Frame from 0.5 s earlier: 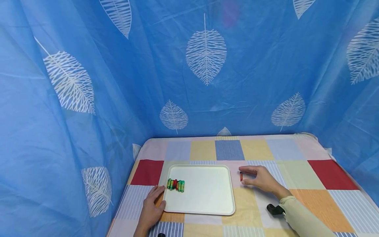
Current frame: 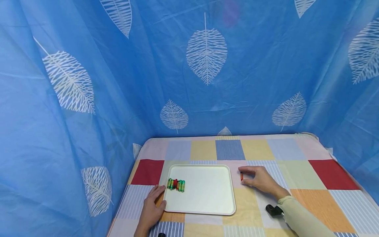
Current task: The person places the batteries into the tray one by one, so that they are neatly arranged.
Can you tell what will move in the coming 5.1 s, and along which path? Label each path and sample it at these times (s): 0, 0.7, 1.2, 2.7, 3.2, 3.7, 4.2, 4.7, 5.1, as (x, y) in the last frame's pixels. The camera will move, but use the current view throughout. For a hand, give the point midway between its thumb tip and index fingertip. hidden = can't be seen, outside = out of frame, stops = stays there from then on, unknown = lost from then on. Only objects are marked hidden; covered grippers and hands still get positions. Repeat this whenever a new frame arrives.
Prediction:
small red battery: (242, 177) (242, 176) (239, 174) (202, 171) (190, 175) (179, 181) (176, 183) stops
right hand: (241, 177) (241, 176) (239, 173) (202, 173) (189, 177) (177, 183) (173, 184) stops

